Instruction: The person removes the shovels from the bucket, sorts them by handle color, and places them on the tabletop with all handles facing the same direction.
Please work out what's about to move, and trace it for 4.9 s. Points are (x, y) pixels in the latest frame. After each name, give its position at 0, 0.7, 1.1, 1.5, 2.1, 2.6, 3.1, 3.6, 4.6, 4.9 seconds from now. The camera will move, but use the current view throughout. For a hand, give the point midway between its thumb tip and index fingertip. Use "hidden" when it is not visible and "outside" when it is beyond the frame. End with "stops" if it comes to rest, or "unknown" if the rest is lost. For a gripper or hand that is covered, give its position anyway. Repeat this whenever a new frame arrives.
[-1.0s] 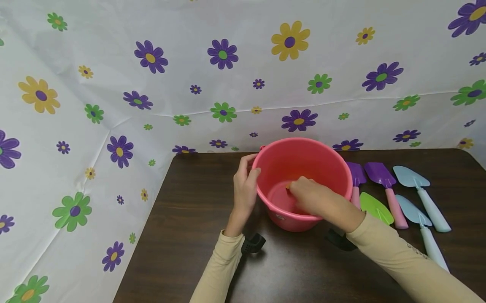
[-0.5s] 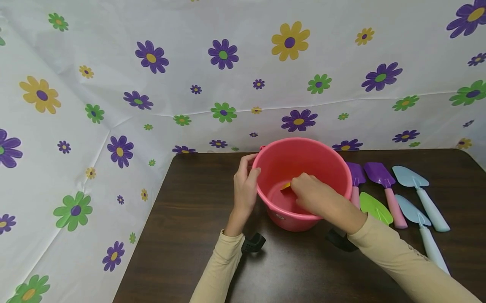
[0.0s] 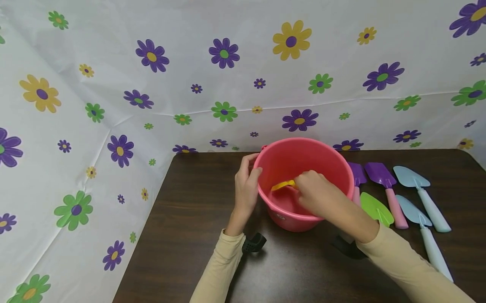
yellow toy shovel: (292, 183) (313, 172) (367, 173) (402, 176) (403, 177) (380, 181) (361, 186) (355, 188) (348, 197) (345, 200)
pink plastic bucket: (303, 183) (302, 183) (304, 184) (304, 184) (296, 182) (285, 181) stops
left hand: (263, 162) (263, 162) (261, 161) (261, 161) (254, 159) (243, 158) stops
right hand: (298, 199) (325, 180) (391, 181) (433, 186) (432, 186) (400, 190) (374, 193) (364, 195) (355, 206) (353, 213)

